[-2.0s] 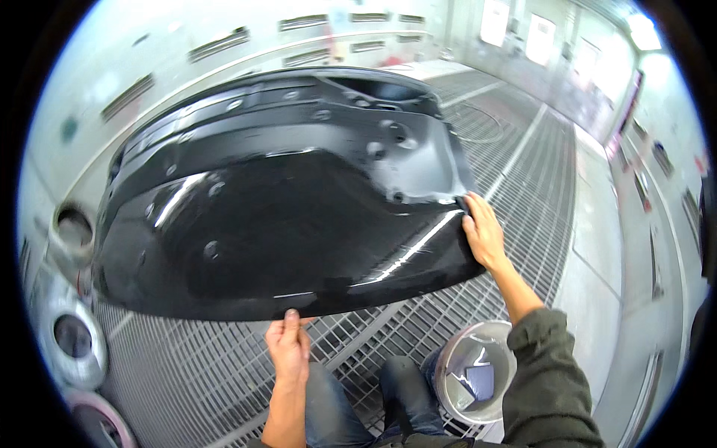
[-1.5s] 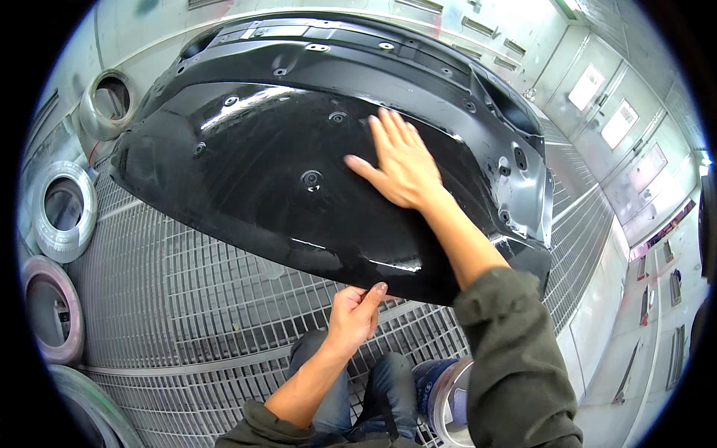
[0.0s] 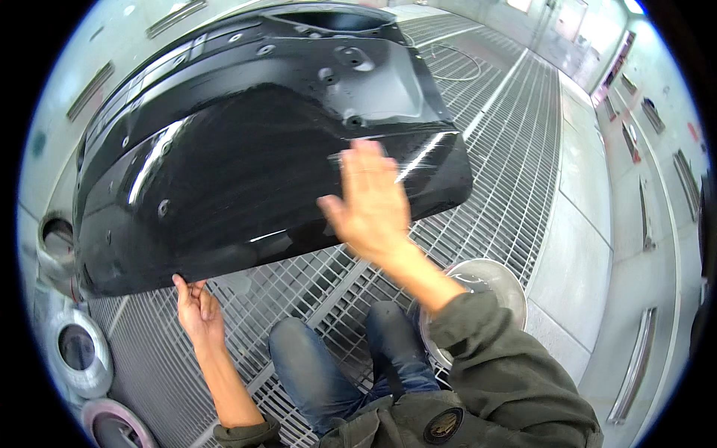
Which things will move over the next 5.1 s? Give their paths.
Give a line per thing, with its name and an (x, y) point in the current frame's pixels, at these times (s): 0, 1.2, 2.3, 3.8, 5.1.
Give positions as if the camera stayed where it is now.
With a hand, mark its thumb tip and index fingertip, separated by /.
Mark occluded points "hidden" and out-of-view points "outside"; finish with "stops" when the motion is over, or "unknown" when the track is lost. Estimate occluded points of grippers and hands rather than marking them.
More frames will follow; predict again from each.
dark sandpaper sheet: (358, 166) (443, 173) (454, 169) (356, 194) (189, 132)
left hand: (172, 278)/(192, 277) (166, 272)/(187, 274) (175, 275)/(198, 275) (181, 273)/(203, 270) (211, 266)/(247, 277)
right hand: (325, 204)/(351, 152) (429, 194)/(444, 168) (442, 182)/(460, 155) (333, 252)/(354, 190) (179, 171)/(183, 120)

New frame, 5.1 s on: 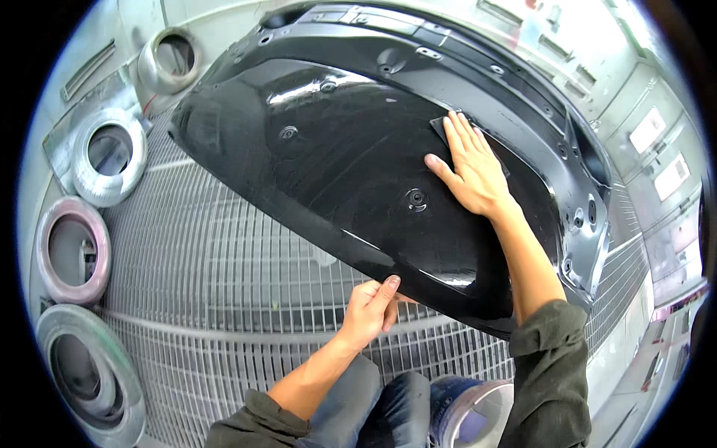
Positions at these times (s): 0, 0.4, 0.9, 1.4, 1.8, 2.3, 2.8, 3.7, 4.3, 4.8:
dark sandpaper sheet: (459, 137) (520, 301) (433, 208) (405, 149) (399, 136) (422, 148) (520, 234) (535, 263) (436, 157) (298, 96)
left hand: (395, 270)/(410, 300) (329, 256)/(346, 283) (284, 234)/(280, 253) (268, 202)/(264, 224) (264, 202)/(260, 224) (255, 206)/(252, 229) (246, 203)/(242, 228) (234, 203)/(232, 230) (265, 205)/(258, 228) (278, 209)/(277, 226)
right hand: (426, 159)/(453, 116) (504, 331)/(513, 287) (411, 251)/(427, 199) (367, 176)/(395, 137) (381, 167)/(394, 130) (387, 175)/(416, 141) (483, 239)/(520, 221) (521, 271)/(539, 251) (438, 185)/(424, 148) (298, 111)/(291, 90)

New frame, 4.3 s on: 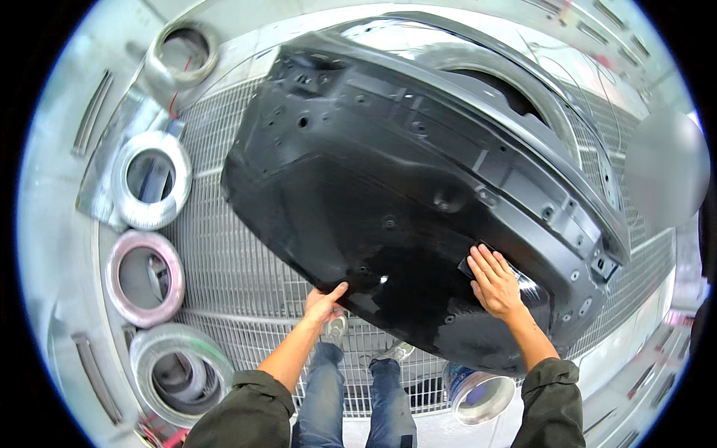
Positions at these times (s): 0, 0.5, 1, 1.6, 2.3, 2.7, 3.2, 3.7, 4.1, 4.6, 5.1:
dark sandpaper sheet: (477, 263) (358, 187) (305, 187) (241, 165) (245, 163) (271, 191) (361, 196) (453, 255) (527, 321) (480, 316) (521, 338)
left hand: (345, 284)/(339, 288) (356, 289)/(354, 290) (292, 240)/(292, 238) (313, 252)/(306, 248) (306, 243)/(300, 247) (299, 246)/(296, 242) (281, 248)/(284, 252) (313, 267)/(314, 270) (286, 250)/(294, 261) (324, 261)/(333, 274) (323, 259)/(332, 273)
right hand: (474, 286)/(470, 258) (361, 206)/(349, 178) (313, 202)/(296, 186) (245, 182)/(239, 165) (245, 195)/(242, 167) (275, 214)/(263, 192) (364, 219)/(358, 189) (444, 279)/(448, 245) (505, 334)/(529, 314) (460, 334)/(489, 316) (503, 336)/(526, 336)

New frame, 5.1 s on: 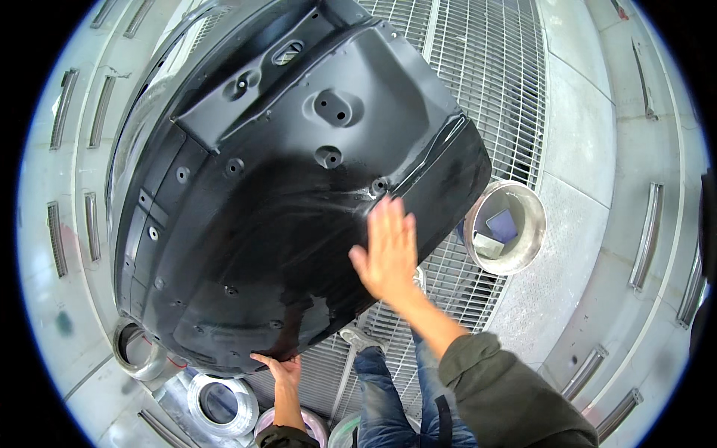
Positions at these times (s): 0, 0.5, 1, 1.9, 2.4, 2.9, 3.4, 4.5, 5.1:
dark sandpaper sheet: (381, 213) (464, 131) (460, 139) (439, 230) (405, 209) (296, 263) (217, 336) (222, 354) (231, 340)
left hand: (248, 354)/(276, 341) (247, 355)/(276, 343) (245, 353)/(270, 341) (245, 354)/(273, 342) (262, 356)/(289, 344) (285, 343)/(303, 331) (254, 364)/(260, 359) (248, 374)/(250, 366) (272, 376)/(280, 366)
right hand: (359, 244)/(381, 205) (435, 150)/(466, 125) (435, 164)/(464, 135) (408, 235)/(450, 215) (388, 235)/(407, 194) (321, 285)/(286, 265) (240, 348)/(217, 339) (237, 361)/(220, 356) (244, 351)/(225, 344)

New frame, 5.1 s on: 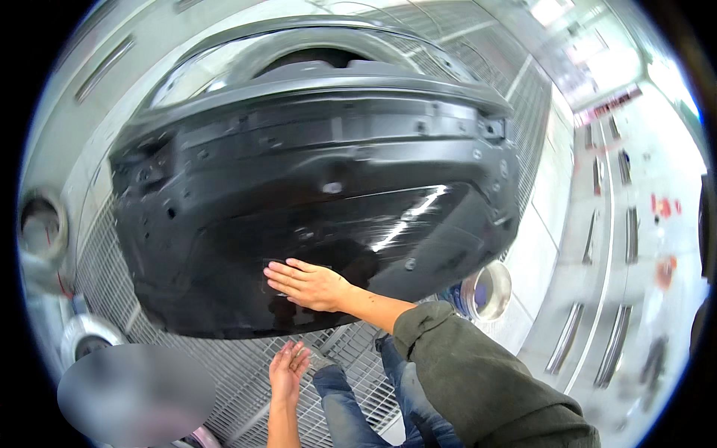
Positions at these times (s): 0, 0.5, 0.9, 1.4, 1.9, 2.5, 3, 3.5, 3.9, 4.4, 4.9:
dark sandpaper sheet: (282, 279) (451, 269) (494, 295) (486, 306) (461, 290) (467, 299) (478, 303) (496, 322) (534, 214) (450, 118) (438, 112)
left hand: (284, 349)/(290, 342) (392, 298)/(388, 297) (441, 253)/(434, 249) (454, 302)/(451, 305) (463, 290)/(456, 295) (462, 286)/(453, 295) (477, 299)/(477, 293) (513, 268)/(522, 254) (407, 115)/(397, 84) (364, 131)/(354, 84) (366, 133)/(357, 83)
right hand: (291, 299)/(271, 280) (463, 277)/(459, 275) (494, 293)/(491, 293) (484, 305)/(484, 304) (457, 296)/(455, 293) (466, 297)/(461, 299) (456, 306)/(454, 305) (502, 317)/(491, 319) (531, 213)/(529, 215) (453, 114)/(442, 95) (445, 117)/(436, 95)

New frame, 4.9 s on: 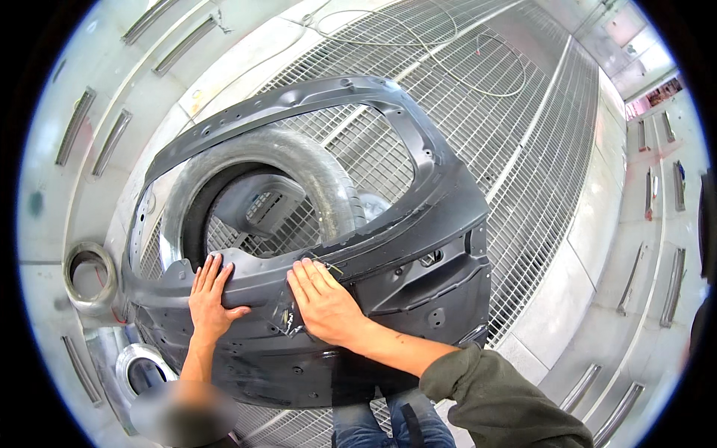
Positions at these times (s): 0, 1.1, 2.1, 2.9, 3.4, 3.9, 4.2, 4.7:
dark sandpaper sheet: (296, 305) (351, 262) (445, 180) (453, 188) (451, 192) (450, 193) (457, 182) (452, 187)
right hand: (314, 298)/(302, 270) (357, 274)/(355, 232) (442, 191)/(446, 177) (434, 201)/(454, 176) (441, 217)/(451, 191) (432, 217)/(449, 192) (442, 196)/(459, 176) (443, 199)/(449, 179)

